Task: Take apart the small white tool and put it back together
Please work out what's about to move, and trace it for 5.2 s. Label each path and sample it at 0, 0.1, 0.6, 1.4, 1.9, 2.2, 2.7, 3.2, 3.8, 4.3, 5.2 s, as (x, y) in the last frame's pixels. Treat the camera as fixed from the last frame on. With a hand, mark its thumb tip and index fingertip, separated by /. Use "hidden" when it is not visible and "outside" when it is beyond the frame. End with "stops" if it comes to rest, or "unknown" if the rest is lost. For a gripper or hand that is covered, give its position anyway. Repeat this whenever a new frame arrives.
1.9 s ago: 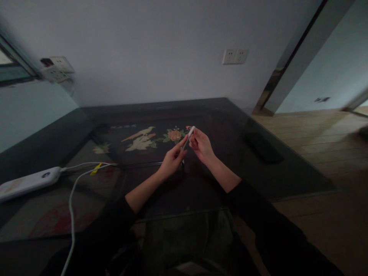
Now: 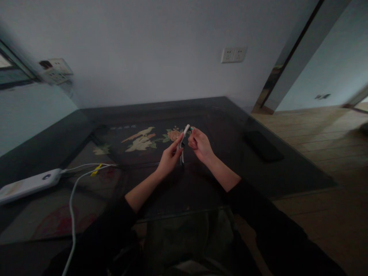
small dark metal piece: (190, 131) (191, 131) (192, 130) (191, 130) (190, 130) (190, 130) (190, 129) (190, 129) (190, 130) (186, 134) (179, 141)
left hand: (183, 149)/(183, 134) (184, 150)/(184, 134) (185, 149)/(184, 134) (186, 151)/(186, 135) (183, 149)/(183, 134) (187, 151)/(186, 136) (183, 148)/(181, 133) (186, 151)/(186, 136) (182, 148)/(181, 134) (186, 151)/(186, 137) (178, 147)/(179, 141)
right hand: (192, 128)/(190, 134) (192, 128)/(190, 134) (193, 128)/(189, 134) (193, 127)/(187, 130) (192, 128)/(192, 136) (193, 128)/(187, 130) (193, 128)/(191, 134) (193, 128)/(187, 130) (192, 129)/(191, 135) (193, 128)/(187, 130) (176, 142)/(179, 148)

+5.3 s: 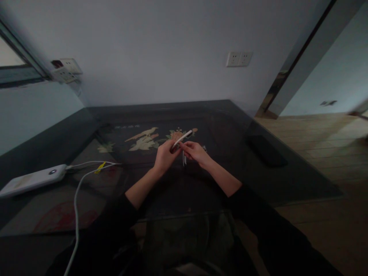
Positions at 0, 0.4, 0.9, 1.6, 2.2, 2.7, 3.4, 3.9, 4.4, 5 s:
slim white tool: (181, 139) (176, 136) (177, 136) (175, 136) (175, 135) (171, 132) (186, 138) stops
small dark metal piece: (183, 143) (181, 143) (181, 143) (180, 145) (181, 145) (183, 139) (195, 132) stops
left hand: (180, 148)/(180, 147) (181, 146)/(181, 143) (180, 146)/(179, 143) (182, 147)/(180, 145) (182, 148)/(179, 144) (179, 143)/(178, 138) (185, 151)/(185, 136) stops
right hand: (178, 144)/(181, 149) (181, 141)/(184, 147) (182, 141)/(186, 145) (180, 141)/(179, 149) (180, 140)/(179, 149) (186, 136)/(182, 144) (198, 127)/(189, 135) (200, 128)/(191, 134) stops

